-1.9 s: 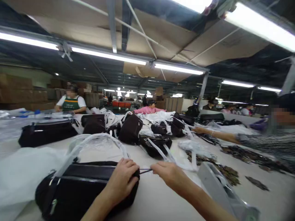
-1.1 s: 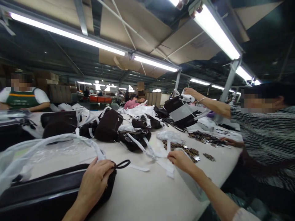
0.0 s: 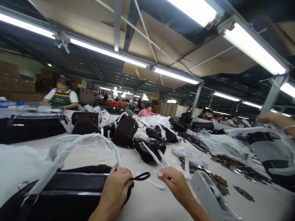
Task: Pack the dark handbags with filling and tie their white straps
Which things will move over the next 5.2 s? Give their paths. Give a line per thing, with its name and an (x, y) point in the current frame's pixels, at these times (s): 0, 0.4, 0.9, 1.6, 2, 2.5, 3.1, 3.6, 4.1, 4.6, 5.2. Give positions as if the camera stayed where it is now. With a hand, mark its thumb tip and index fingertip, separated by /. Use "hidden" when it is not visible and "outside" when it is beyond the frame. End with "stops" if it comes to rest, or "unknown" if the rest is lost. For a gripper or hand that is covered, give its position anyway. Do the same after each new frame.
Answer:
dark handbag with white-wrapped straps: (69, 194) (68, 195) (66, 199) (64, 202) (66, 199) (66, 200) (64, 202) (63, 200) (67, 195) (78, 191) (94, 184)
small white wrapping sheet: (161, 176) (152, 177) (137, 185) (134, 184) (132, 184) (126, 182) (120, 181) (115, 179) (133, 172) (144, 154) (152, 156)
left hand: (130, 179)/(133, 185) (130, 181)/(133, 188) (129, 181)/(132, 188) (130, 183)/(132, 189) (136, 181)/(140, 184) (132, 179)/(137, 184) (128, 180)/(136, 177) (123, 194)/(131, 172) (127, 177)/(131, 182) (132, 168)/(136, 176) (135, 183)/(142, 166)
right hand: (158, 175)/(158, 180) (158, 174)/(156, 178) (156, 177)/(157, 185) (149, 182)/(144, 181) (149, 180)/(145, 179) (140, 182)/(136, 179) (140, 180)/(142, 182) (134, 178)/(135, 181) (152, 155)/(147, 156) (137, 157)/(134, 163) (143, 158)/(140, 167)

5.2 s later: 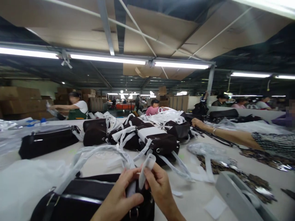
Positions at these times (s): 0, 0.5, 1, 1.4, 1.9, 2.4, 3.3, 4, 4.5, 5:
dark handbag with white-wrapped straps: (92, 200) (93, 196) (89, 197) (84, 197) (84, 198) (82, 199) (82, 202) (82, 203) (79, 207) (68, 218)
small white wrapping sheet: (147, 169) (151, 170) (149, 175) (146, 177) (143, 181) (147, 181) (149, 181) (148, 182) (147, 188) outside
left hand: (139, 196)/(146, 175) (139, 197)/(146, 184) (140, 192)/(146, 193) (138, 189)/(142, 196) (137, 190)/(139, 190) (139, 188)/(142, 190) (139, 191)/(145, 195) (135, 193)/(143, 190) (136, 193)/(142, 195) unknown
right hand: (145, 166)/(143, 176) (149, 169)/(145, 175) (147, 174)/(143, 181) (143, 179)/(139, 183) (138, 186)/(140, 190) (143, 182)/(141, 186) (143, 182)/(142, 185) (138, 188)/(139, 187) (153, 185)/(151, 172) unknown

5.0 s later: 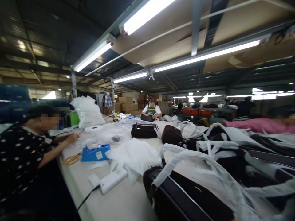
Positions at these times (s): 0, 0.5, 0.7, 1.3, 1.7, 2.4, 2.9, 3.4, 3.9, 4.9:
dark handbag with white-wrapped straps: (181, 195) (175, 197) (184, 207) (174, 202) (174, 204) stops
small white wrapping sheet: outside outside outside outside outside (135, 219) (138, 211) (140, 209) hidden hidden

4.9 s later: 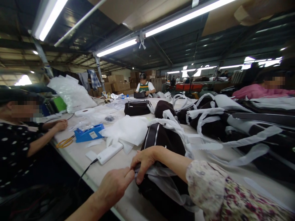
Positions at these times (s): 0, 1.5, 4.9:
dark handbag with white-wrapped straps: (164, 166) (165, 166) (171, 148)
left hand: (129, 175)/(132, 180) (135, 190)/(136, 194) (175, 174)/(173, 182)
right hand: (138, 185)/(134, 179) (134, 186)/(139, 187) unknown

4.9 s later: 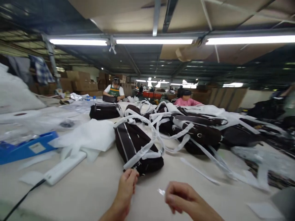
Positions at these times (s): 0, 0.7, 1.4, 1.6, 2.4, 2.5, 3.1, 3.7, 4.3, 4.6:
dark handbag with white-wrapped straps: (137, 147) (137, 147) (138, 147) (138, 148) (139, 147) (140, 147) (138, 153) (137, 153) (135, 156) (134, 154)
small white wrapping sheet: hidden hidden (132, 191) (130, 193) (125, 189) (122, 189) (115, 176) hidden hidden hidden
left hand: (139, 168)/(138, 176) (138, 171)/(139, 179) (135, 170)/(135, 178) (135, 175)/(134, 181) (133, 173)/(128, 179) (132, 172)/(126, 179) (121, 168)/(116, 177) (117, 167)/(116, 175) (108, 185)/(105, 167) (110, 183)/(103, 169)

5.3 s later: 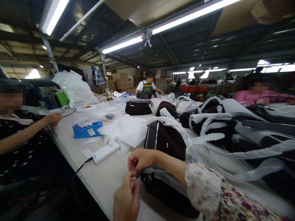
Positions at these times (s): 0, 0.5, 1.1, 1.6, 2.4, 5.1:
dark handbag with white-wrapped straps: (167, 163) (168, 165) (169, 165) (164, 166) (163, 163) (168, 89)
small white wrapping sheet: hidden hidden (128, 198) (133, 177) (130, 183) hidden
left hand: (136, 181)/(134, 174) (139, 173)/(136, 182) (140, 180)/(136, 185) (135, 186)/(136, 187) (133, 182)/(132, 182) (138, 96)/(136, 94)
right hand: (132, 184)/(131, 172) (137, 174)/(139, 169) (145, 180)/(148, 191) (144, 180)/(136, 175) (136, 181)/(133, 177) (170, 106)/(171, 104)

